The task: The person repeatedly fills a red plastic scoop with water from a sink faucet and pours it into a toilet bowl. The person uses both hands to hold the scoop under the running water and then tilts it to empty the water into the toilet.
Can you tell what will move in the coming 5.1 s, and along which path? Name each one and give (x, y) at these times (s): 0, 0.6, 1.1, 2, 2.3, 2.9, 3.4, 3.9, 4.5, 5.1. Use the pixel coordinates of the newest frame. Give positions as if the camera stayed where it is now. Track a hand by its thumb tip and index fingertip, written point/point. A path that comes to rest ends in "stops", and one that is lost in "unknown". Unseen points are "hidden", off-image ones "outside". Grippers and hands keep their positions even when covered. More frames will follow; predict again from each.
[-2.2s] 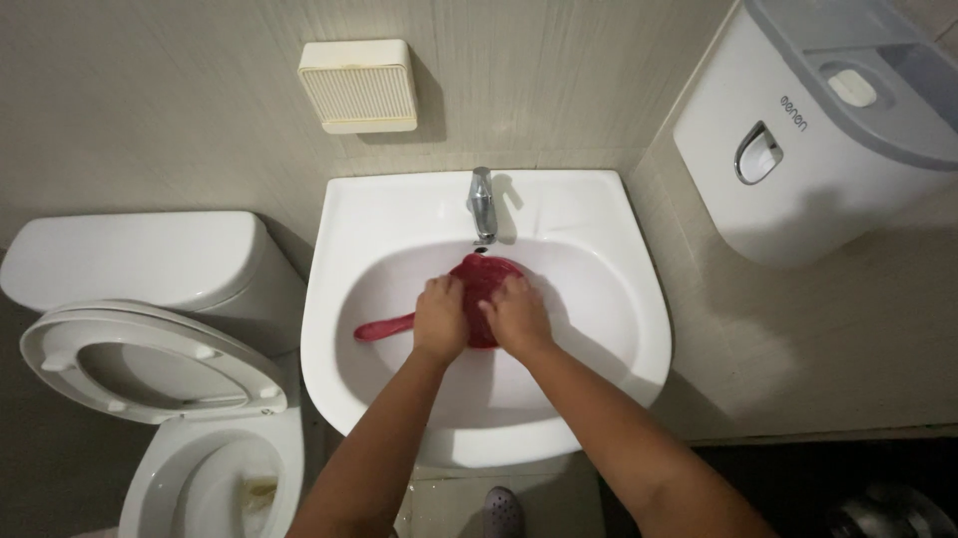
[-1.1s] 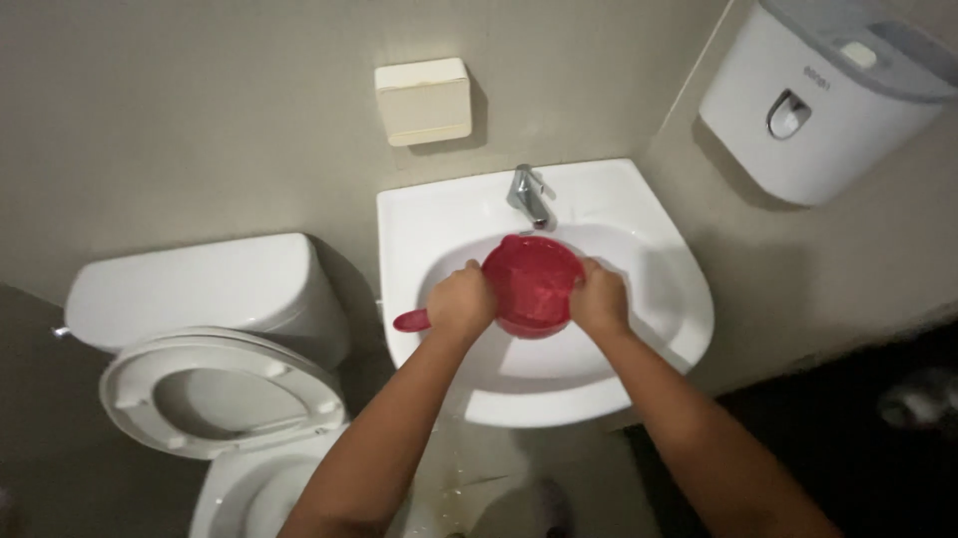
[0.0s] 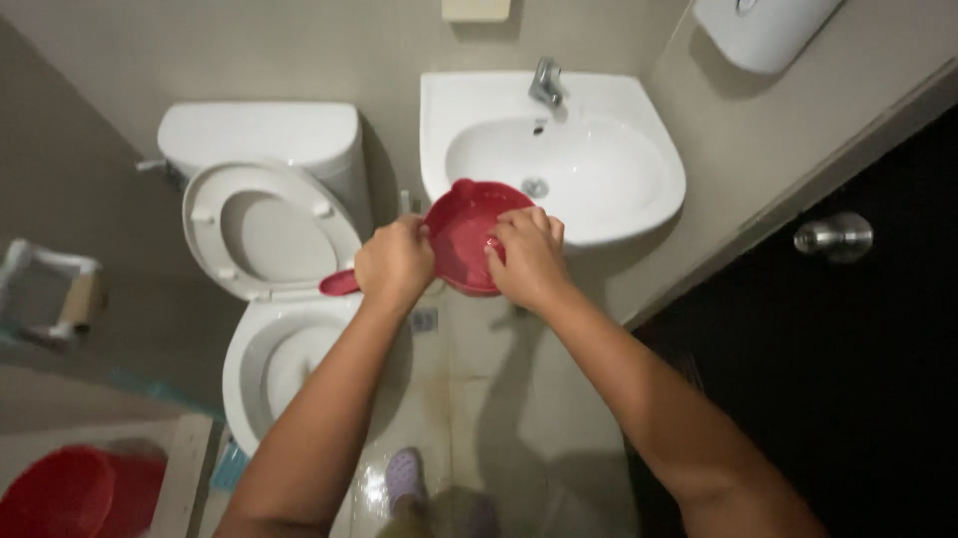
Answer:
red plastic scoop: (473, 236) (333, 350) (234, 471) (267, 534) (251, 535) outside outside (181, 532) (205, 536) (265, 526)
left hand: (423, 228)/(422, 227) (270, 346)/(275, 333) (146, 491)/(156, 473) outside outside outside outside (124, 534)/(131, 528) (151, 534)/(162, 526) (217, 517)/(224, 510)
right hand: (489, 252)/(493, 234) (309, 432)/(346, 388) (268, 537)/(264, 518) outside outside outside outside outside outside outside

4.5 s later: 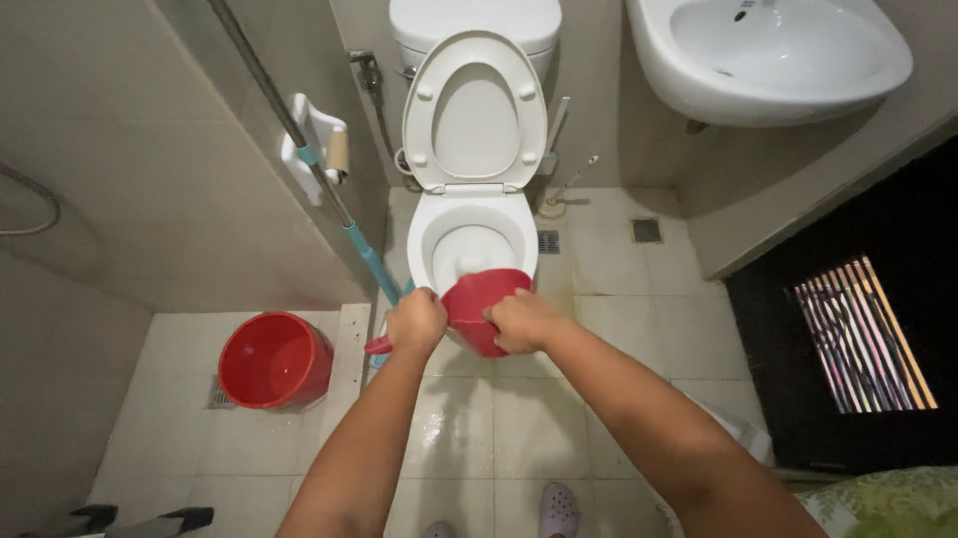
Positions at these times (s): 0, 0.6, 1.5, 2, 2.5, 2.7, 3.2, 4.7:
red plastic scoop: (481, 308) (532, 307) (540, 234) (503, 242) (425, 256) (404, 254) (414, 216) (460, 195)
left hand: (434, 301)/(434, 303) (488, 295)/(486, 297) (493, 229)/(489, 235) (453, 236)/(452, 239) (373, 244)/(372, 247) (353, 236)/(353, 242) (366, 203)/(367, 211) (415, 179)/(406, 188)
right hand: (503, 340)/(494, 325) (554, 336)/(541, 321) (559, 266)/(550, 253) (520, 271)/(513, 254) (438, 274)/(426, 262) (417, 262)/(407, 253) (428, 219)/(417, 215) (468, 207)/(466, 201)

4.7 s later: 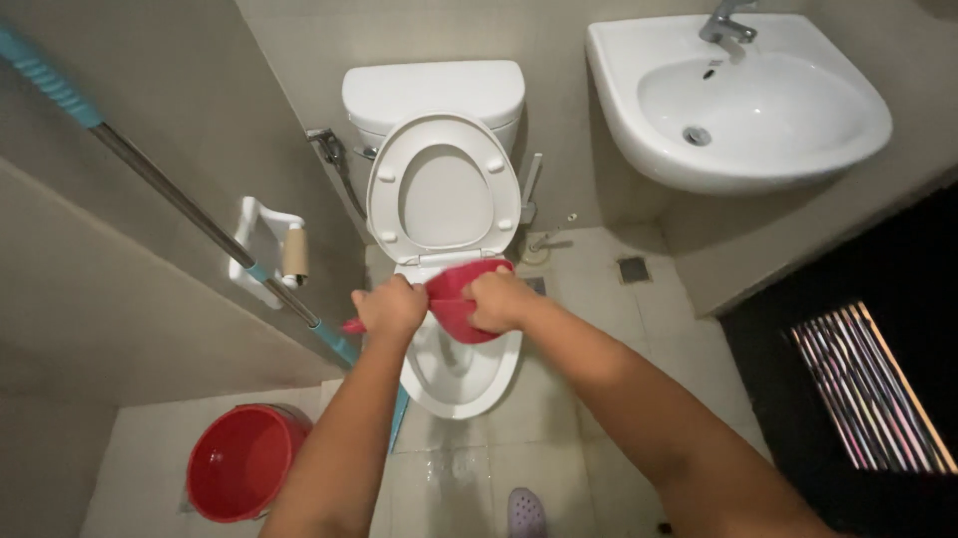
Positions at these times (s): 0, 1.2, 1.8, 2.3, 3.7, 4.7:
red plastic scoop: (464, 300) (665, 244) (826, 134) (771, 91) (739, 116) (749, 112)
chrome faucet lever: (737, 3) (737, 3) (737, 3) (737, 3) (766, 19) (775, 11)
left hand: (414, 286)/(404, 294) (611, 255)/(601, 241) (772, 146)/(757, 128) (729, 92)/(723, 91) (706, 122)/(699, 116) (715, 122)/(706, 112)
right hand: (476, 318)/(472, 307) (696, 302)/(691, 279) (839, 198)/(848, 170) (788, 133)/(786, 122) (813, 54)/(783, 17) (826, 46)/outside

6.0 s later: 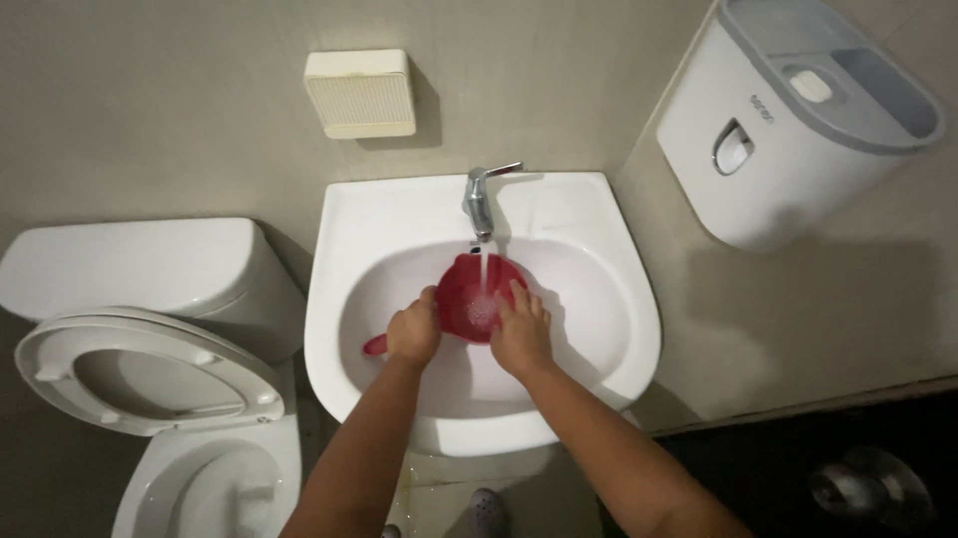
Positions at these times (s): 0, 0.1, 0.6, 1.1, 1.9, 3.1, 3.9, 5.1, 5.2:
left hand: (430, 306)/(432, 290) (430, 304)/(432, 294) (446, 324)/(432, 296) (452, 343)/(424, 297) (460, 351)/(435, 297) (455, 347)/(433, 291) stops
right hand: (499, 330)/(501, 293) (497, 333)/(500, 302) (483, 349)/(488, 317) (478, 352)/(500, 345) (495, 360)/(496, 296) (511, 352)/(494, 296) (511, 352)/(496, 297) (502, 347)/(495, 300) (501, 347)/(495, 299)

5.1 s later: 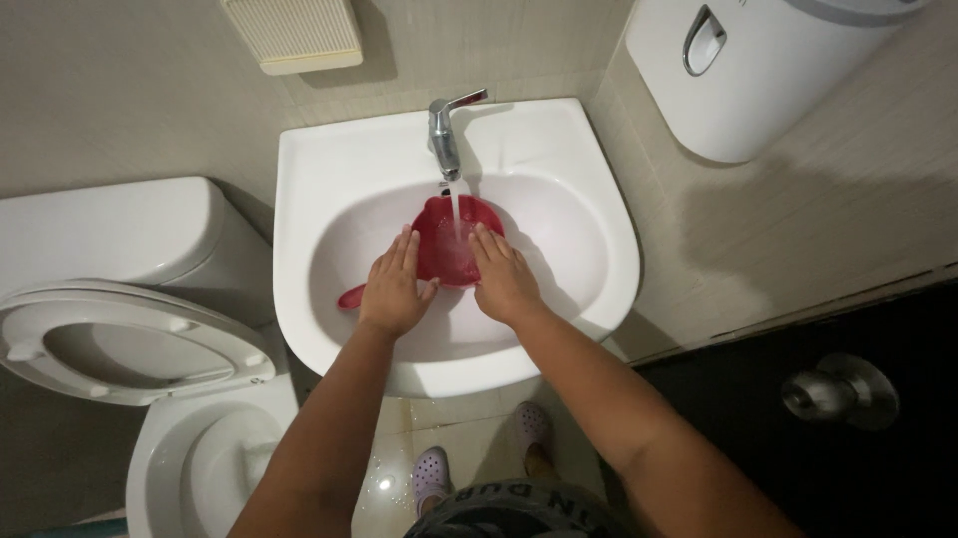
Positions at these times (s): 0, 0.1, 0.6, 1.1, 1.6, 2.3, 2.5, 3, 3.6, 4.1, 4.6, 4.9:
red plastic scoop: (452, 242) (451, 241) (453, 243) (454, 244) (453, 242) (454, 245) (454, 245) (459, 240) (443, 231) (443, 240) (441, 252) (421, 264)
chrome faucet lever: (464, 100) (464, 100) (464, 100) (464, 100) (464, 100) (464, 100) (464, 100) (459, 91) (443, 112) stops
left hand: (437, 283)/(412, 230) (436, 283)/(412, 230) (437, 284)/(412, 233) (437, 284)/(412, 232) (439, 285)/(401, 236) (444, 295)/(411, 252) (450, 296)/(411, 250) (451, 291)/(413, 244) (446, 282)/(399, 240) (440, 289)/(409, 252) (428, 307)/(396, 258) (408, 333)/(367, 271)
right hand: (486, 283)/(474, 235) (484, 283)/(474, 234) (481, 288)/(475, 235) (478, 290)/(475, 235) (479, 288)/(485, 253) (490, 285)/(489, 277) (480, 252)/(478, 241) (445, 149)/(483, 77) (437, 164)/(468, 102) (463, 210)/(462, 191) (460, 259)/(462, 262) (442, 269)/(441, 269)

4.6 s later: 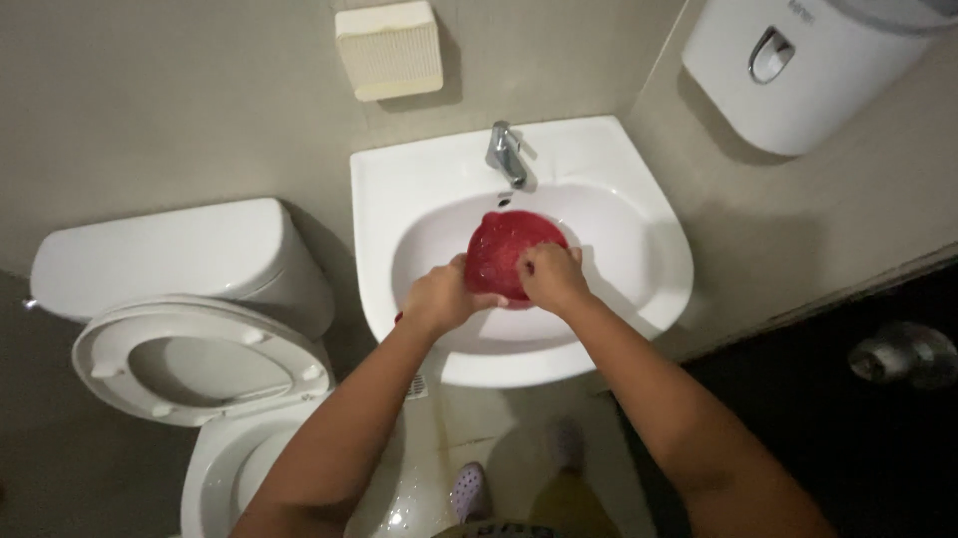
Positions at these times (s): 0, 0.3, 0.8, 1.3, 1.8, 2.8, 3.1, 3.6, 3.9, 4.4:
red plastic scoop: (509, 260) (499, 268) (469, 347) (347, 471) outside outside outside outside outside outside
left hand: (506, 308)/(469, 265) (498, 327)/(451, 274) (479, 434)/(402, 365) outside/(279, 495) outside outside outside outside outside outside
right hand: (523, 267)/(523, 271) (514, 274)/(512, 275) (496, 358)/(500, 354) (368, 489)/(386, 477) outside outside outside outside outside outside

